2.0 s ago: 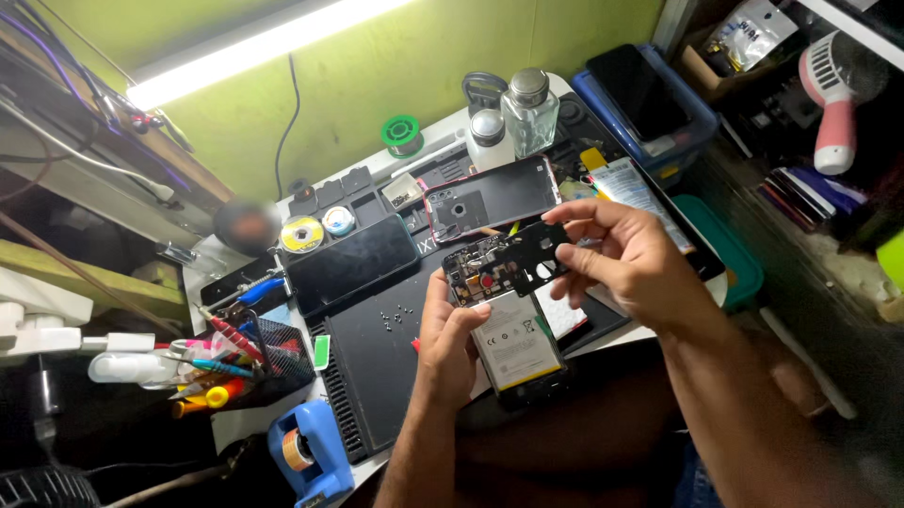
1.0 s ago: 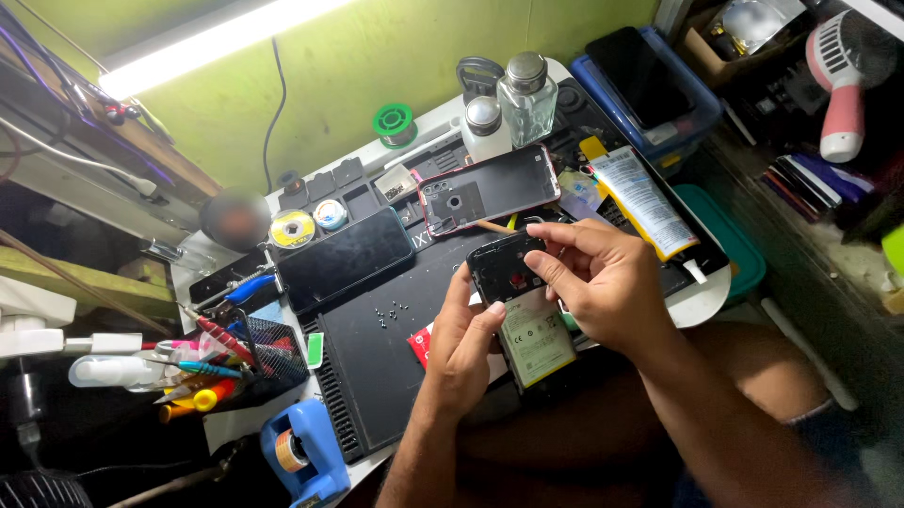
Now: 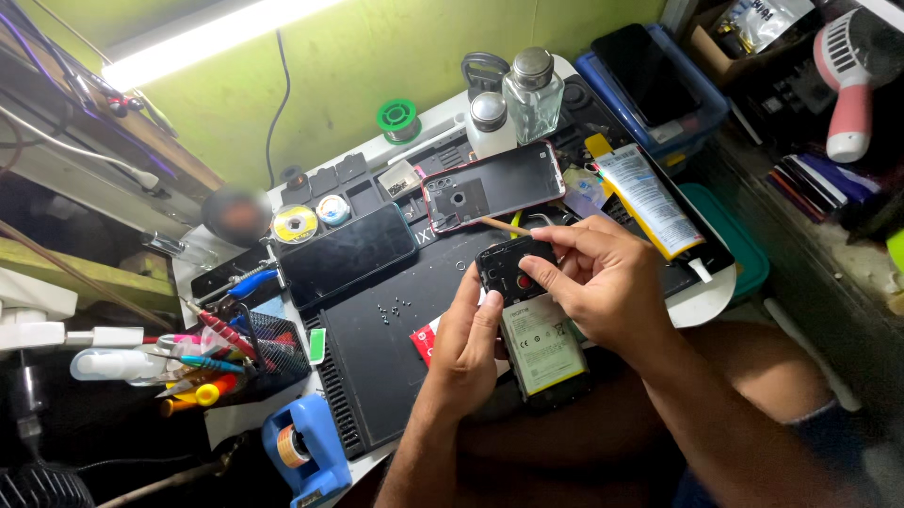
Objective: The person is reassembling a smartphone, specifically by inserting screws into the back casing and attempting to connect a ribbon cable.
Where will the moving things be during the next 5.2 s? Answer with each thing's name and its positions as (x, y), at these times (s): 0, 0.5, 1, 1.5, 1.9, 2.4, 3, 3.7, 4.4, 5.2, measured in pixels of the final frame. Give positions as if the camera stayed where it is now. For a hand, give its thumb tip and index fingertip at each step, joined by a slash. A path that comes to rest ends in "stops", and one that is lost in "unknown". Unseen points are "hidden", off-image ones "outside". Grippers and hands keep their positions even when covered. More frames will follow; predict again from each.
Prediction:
opened smartphone with exposed battery: (534, 322) (538, 323) (546, 324) (542, 323) (544, 324) (539, 326) (542, 327) (546, 344) (542, 336) (524, 325)
black plastic motherboard cover: (516, 270) (524, 273) (534, 273) (531, 271) (533, 273) (526, 274) (529, 275) (543, 293) (522, 277) (508, 266)
left hand: (496, 296)/(499, 249) (504, 296)/(516, 262) (514, 300)/(520, 264) (512, 299)/(514, 261) (510, 299)/(513, 261) (503, 300)/(502, 256) (510, 296)/(513, 257) (511, 297)/(530, 278) (499, 294)/(519, 273) (488, 292)/(462, 248)
right hand: (530, 258)/(535, 232) (527, 256)/(543, 241) (517, 260)/(558, 251) (513, 260)/(551, 249) (514, 257)/(555, 246) (515, 256)/(543, 240) (514, 263)/(549, 241) (525, 274)/(523, 258) (526, 265)/(512, 245) (530, 258)/(527, 260)

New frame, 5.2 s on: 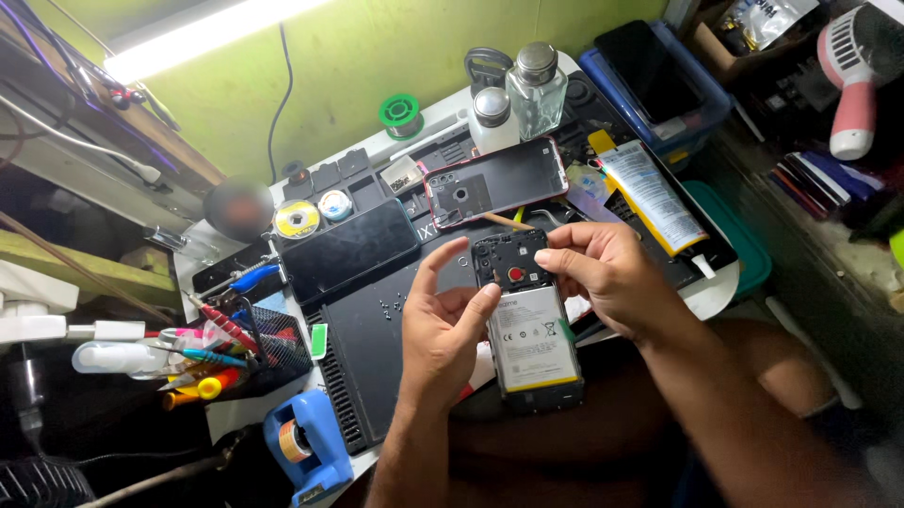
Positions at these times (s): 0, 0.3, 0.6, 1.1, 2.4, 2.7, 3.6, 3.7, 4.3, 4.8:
opened smartphone with exposed battery: (527, 322) (541, 333) (537, 306) (511, 332) (533, 314) (533, 314) (530, 316) (528, 317) (528, 323) (531, 317)
black plastic motherboard cover: (511, 262) (500, 282) (483, 292) (472, 342) (486, 330) (485, 330) (485, 331) (484, 332) hidden hidden
black precision screwdriver: hidden hidden hidden hidden hidden hidden (603, 179) (606, 167) (491, 217) (433, 278)
left hand: (491, 288)/(465, 244) (507, 297)/(500, 270) (485, 292)/(472, 292) (449, 290)/(452, 260) (535, 356)/(507, 287) (539, 357)/(506, 291) (540, 357)/(504, 286) (539, 356)/(505, 286) (575, 332)/(526, 255) (551, 321)/(529, 272)
right hand: (534, 254)/(531, 256) (531, 273)/(520, 239) (528, 347)/(493, 273) (522, 366)/(473, 327) (598, 210)/(591, 198) (600, 231)/(595, 216) (599, 198)/(602, 188) (604, 184)/(610, 170) (501, 201)/(506, 190) (427, 282)/(419, 264)

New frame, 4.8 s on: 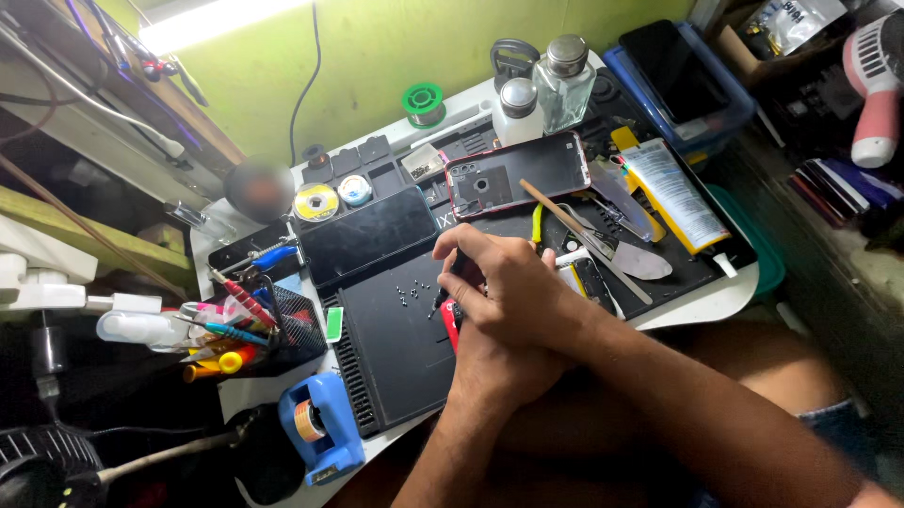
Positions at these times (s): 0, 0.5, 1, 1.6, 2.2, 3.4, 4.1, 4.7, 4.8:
opened smartphone with exposed battery: (565, 289) (565, 289) (559, 305) (520, 316) stops
black precision screwdriver: (452, 267) (507, 233) (577, 228) (532, 250) stops
left hand: (566, 316)/(545, 266) (553, 311)/(549, 281) (516, 313)/(515, 283) (490, 315)/(487, 298) (483, 315)/(481, 292) (484, 312)/(476, 302) stops
right hand: (447, 270)/(439, 252) (498, 219)/(495, 192) (574, 227)/(603, 171) (517, 257)/(548, 188) (523, 251)/(552, 191) (513, 259)/(541, 195) stops

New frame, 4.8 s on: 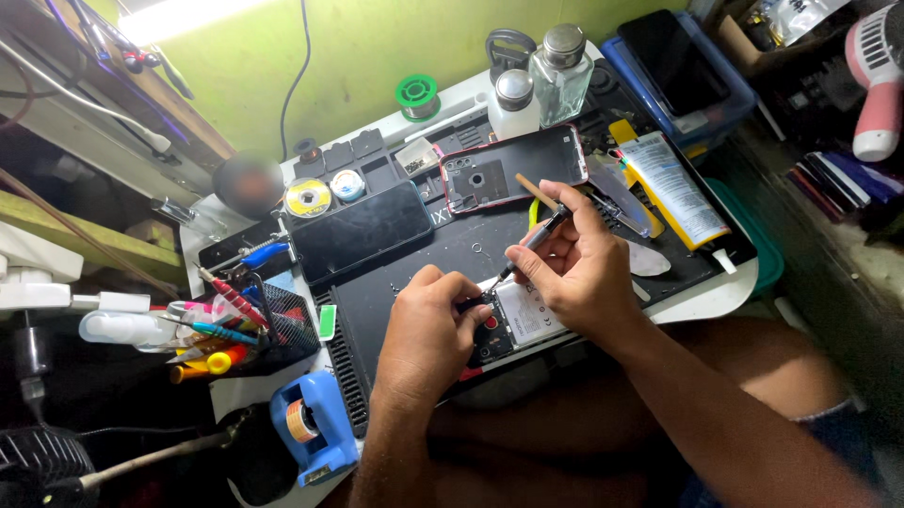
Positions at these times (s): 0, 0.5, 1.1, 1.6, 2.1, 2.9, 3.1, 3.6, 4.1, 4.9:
opened smartphone with exposed battery: (517, 315) (517, 315) (518, 315) (517, 323) (517, 325) (515, 328) (517, 316) (523, 316) (512, 289) (515, 332)
black plastic motherboard cover: (489, 330) (488, 330) (490, 329) (489, 329) (488, 328) (488, 330) (485, 328) (489, 323) (474, 257) (501, 270)
black precision screwdriver: (528, 247) (528, 247) (525, 252) (494, 269) (495, 261) (496, 247) (497, 243) (515, 275) (548, 267) (575, 257)
left hand: (483, 307)/(476, 296) (484, 308)/(475, 296) (482, 308)/(478, 295) (481, 309)/(475, 296) (482, 310)/(470, 293) (483, 312)/(467, 296) (482, 310)/(467, 294) (486, 308)/(465, 284) (489, 262)/(417, 215) (516, 297)/(478, 232)
right hand: (512, 255)/(540, 188) (509, 256)/(537, 191) (507, 257)/(535, 188) (483, 270)/(479, 266) (476, 277)/(472, 271) (474, 276)/(467, 264) (476, 262)/(447, 213) (546, 359)/(523, 283) (503, 320)/(534, 252) (539, 299)/(532, 295)

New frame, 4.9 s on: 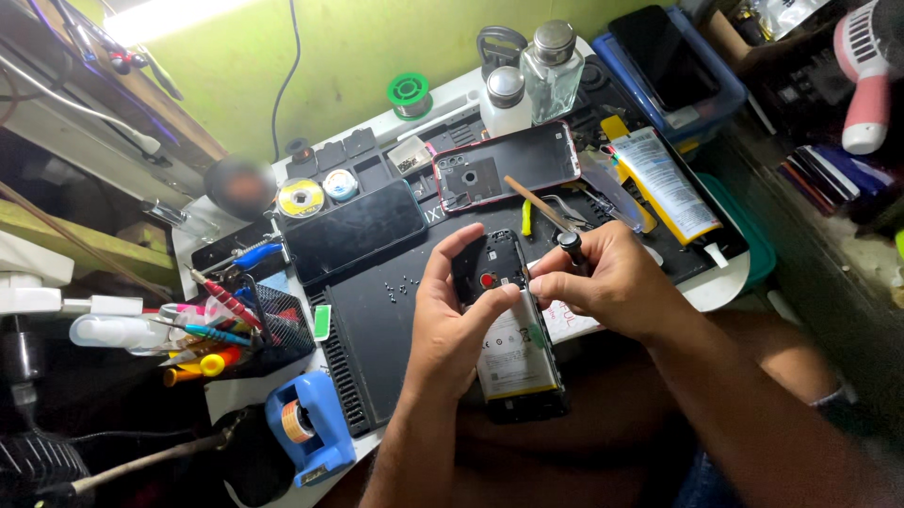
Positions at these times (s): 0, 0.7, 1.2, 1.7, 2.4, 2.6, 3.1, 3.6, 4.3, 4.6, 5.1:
opened smartphone with exposed battery: (514, 326) (508, 330) (509, 313) (533, 300) (556, 300) hidden hidden hidden hidden hidden hidden
black plastic motherboard cover: (499, 264) (491, 271) (481, 262) (487, 307) hidden hidden hidden hidden hidden hidden hidden
black precision screwdriver: (572, 250) (578, 254) (568, 248) (543, 266) (519, 188) (454, 243) (442, 243) (434, 239) (426, 252) stops
left hand: (515, 290)/(476, 226) (518, 297)/(485, 226) (501, 286)/(477, 224) (453, 258)/(443, 233) (563, 310)/(558, 284) (565, 297)/(539, 300) (564, 299)/(538, 302) (559, 301)/(536, 307) (558, 302)/(536, 308) stops
right hand: (537, 292)/(530, 289) (534, 287)/(537, 297) (527, 283)/(532, 286) (570, 333)/(533, 258) (519, 167)/(493, 194) (439, 234)/(437, 239) (424, 256)/(417, 248) (417, 248)/(410, 243) (414, 261)/(404, 257) (412, 265)/(404, 258) (408, 255)/(401, 250)

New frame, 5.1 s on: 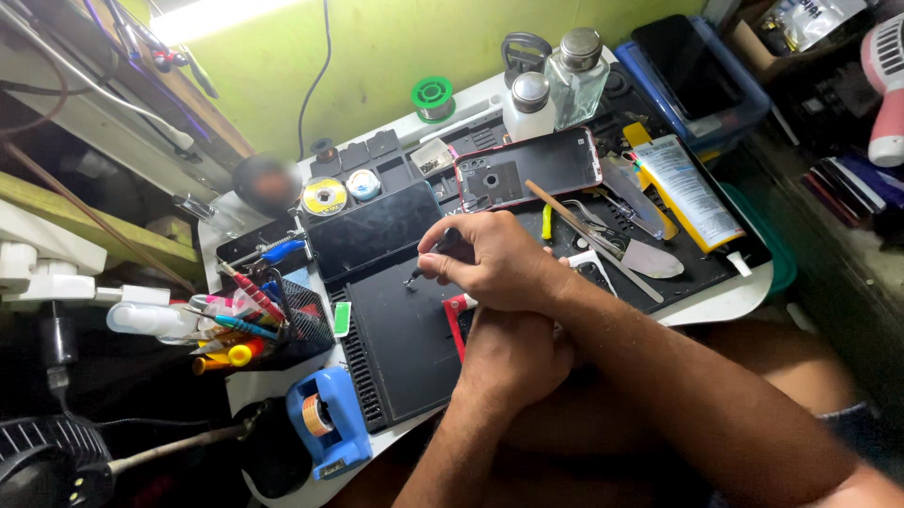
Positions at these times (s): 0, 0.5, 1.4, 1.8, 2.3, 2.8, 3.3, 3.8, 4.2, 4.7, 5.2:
opened smartphone with exposed battery: hidden (563, 307) (543, 313) (543, 313) (543, 313) (543, 313) (543, 313) (543, 313) (551, 308) (549, 300) (549, 301)
black precision screwdriver: (439, 251) (486, 212) (549, 236) (556, 229) (560, 230) (573, 234) (570, 237) (576, 238) (609, 217) (622, 205) (632, 202)
bunch of tiny screws: (410, 284) (440, 245) (506, 257) hidden hidden hidden hidden hidden hidden hidden hidden
left hand: (571, 312)/(550, 321) (581, 311)/(564, 283) (500, 263)/(500, 258) (495, 263)/(495, 257) (478, 263)/(484, 248) (498, 268)/(495, 236) (504, 269)/(505, 241) (517, 285)/(517, 248) (548, 360)/(530, 257) (552, 347)/(529, 268) (560, 355)/(532, 270)
right hand: (427, 258)/(420, 253) (483, 211)/(475, 213) (539, 235)/(532, 233) (552, 216)/(546, 221) (561, 213)/(554, 221) (582, 221)/(569, 224) (572, 227)/(565, 229) (564, 239)/(562, 236) (594, 212)/(593, 216) (619, 189)/(614, 200) (635, 183)/(632, 195)

